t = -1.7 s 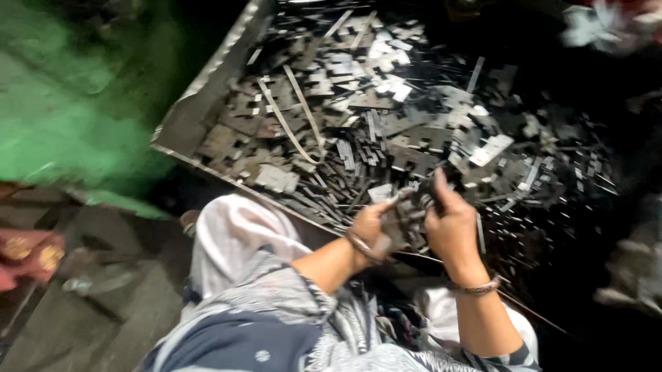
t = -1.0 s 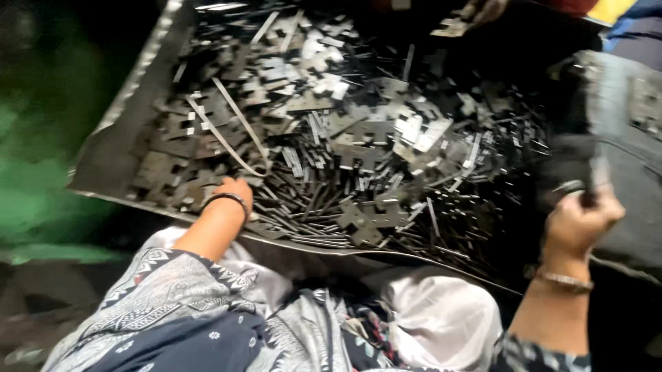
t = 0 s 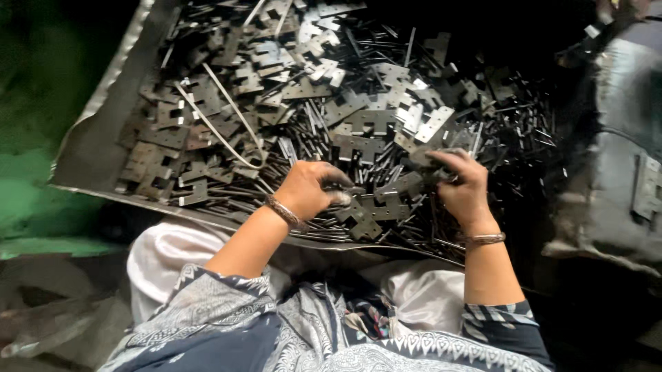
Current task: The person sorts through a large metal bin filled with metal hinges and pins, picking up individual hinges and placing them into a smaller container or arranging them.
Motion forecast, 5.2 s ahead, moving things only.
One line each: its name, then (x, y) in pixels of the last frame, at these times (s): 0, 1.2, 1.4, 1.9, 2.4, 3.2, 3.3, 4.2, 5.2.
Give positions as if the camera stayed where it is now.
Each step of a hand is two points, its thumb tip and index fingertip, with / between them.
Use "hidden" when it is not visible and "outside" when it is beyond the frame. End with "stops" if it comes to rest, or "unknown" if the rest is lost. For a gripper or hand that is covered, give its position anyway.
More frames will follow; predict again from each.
steel hinge: hidden (356, 213) (376, 224) (635, 180) (655, 200) hidden hidden hidden hidden
steel hinge: hidden hidden hidden hidden hidden (297, 154) (280, 128) (440, 181) hidden
left hand: (347, 196)/(347, 181) (338, 179)/(359, 181) (373, 195)/(394, 205) (328, 192)/(319, 173) (326, 165)/(317, 147) (303, 170)/(305, 117) (299, 149)/(310, 111) (335, 153)/(340, 151) (339, 205)/(325, 176)
right hand: (443, 181)/(434, 159) (412, 221)/(425, 198) (384, 238)/(390, 208) (620, 191)/(620, 172) (471, 199)/(481, 174) (432, 185)/(431, 169) (422, 202)/(418, 181) (440, 193)/(452, 165) unknown

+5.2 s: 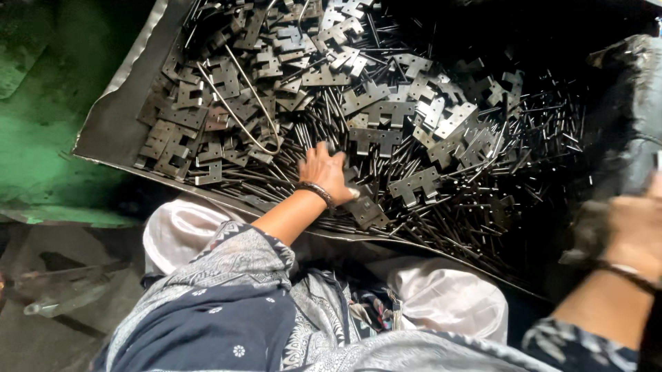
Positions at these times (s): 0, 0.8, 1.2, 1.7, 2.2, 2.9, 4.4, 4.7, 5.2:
U-shaped bent metal rod: (243, 105) (243, 105) (243, 105) (243, 105) (243, 105) (243, 105) (241, 87) (249, 88) (319, 175)
steel hinge: (416, 186) (413, 193) (422, 188) (424, 183) (385, 197) (430, 170) hidden hidden hidden
left hand: (353, 192)/(341, 163) (349, 188)/(346, 177) (343, 202)/(339, 199) (339, 187)/(343, 178) (372, 173)/(385, 166) (320, 192)/(311, 180) (180, 133)/(162, 117) (183, 133)/(165, 113) (182, 127)/(169, 115)

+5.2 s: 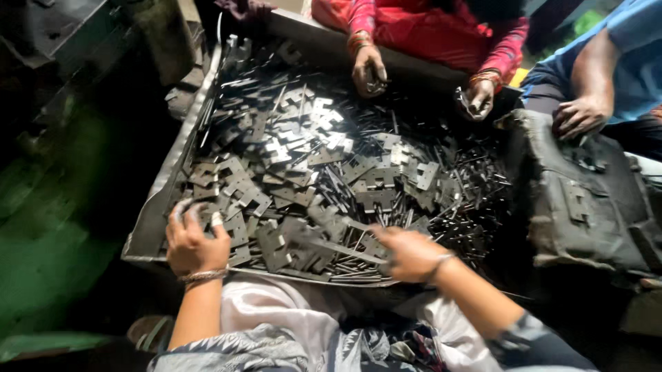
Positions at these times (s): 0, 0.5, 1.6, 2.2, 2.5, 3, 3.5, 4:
U-shaped bent metal rod: (349, 243) (213, 192) (387, 247) (284, 199) (211, 221) stops
left hand: (216, 217)/(204, 207) (203, 218)/(193, 203) (204, 217)/(200, 208) (204, 213)/(187, 204) (258, 221)/(247, 205) (336, 253)/(338, 233) (346, 224)/(350, 220) (350, 257)/(337, 248)
right hand: (398, 263)/(375, 221) (251, 221)/(239, 174) (421, 270)/(409, 227) (309, 234)/(320, 190) (360, 228)/(363, 205) (386, 261)/(369, 228) (424, 230)/(429, 223) (421, 234)/(426, 227)

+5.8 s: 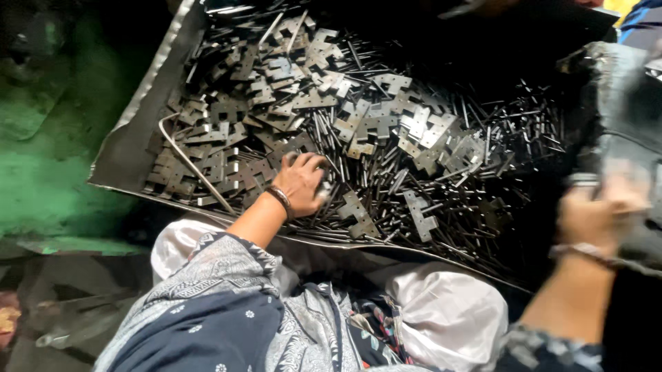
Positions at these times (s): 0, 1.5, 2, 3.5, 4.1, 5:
steel hinge: hidden (419, 188) (640, 162) hidden hidden hidden
steel hinge: hidden hidden hidden (438, 176) (428, 176) (446, 156)
left hand: (320, 195)/(319, 177) (383, 188)/(375, 169) (300, 160)/(296, 158) (332, 189)/(325, 183) (310, 187)/(314, 175) (257, 169)/(253, 163)
right hand: (596, 188)/(596, 182) (428, 198)/(429, 180) (614, 166)/(625, 161) (459, 174)/(473, 174) (436, 188)/(436, 169) (451, 174)/(460, 147)

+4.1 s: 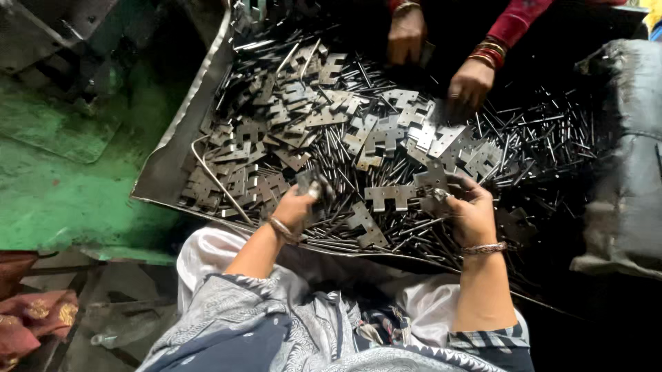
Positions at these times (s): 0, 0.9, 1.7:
steel hinge: (432, 184) (445, 164) outside
left hand: (321, 195)/(326, 184) (275, 178)/(272, 173) (293, 153)/(298, 147)
right hand: (441, 197)/(442, 177) (452, 182)/(461, 155) (435, 198)/(433, 169)

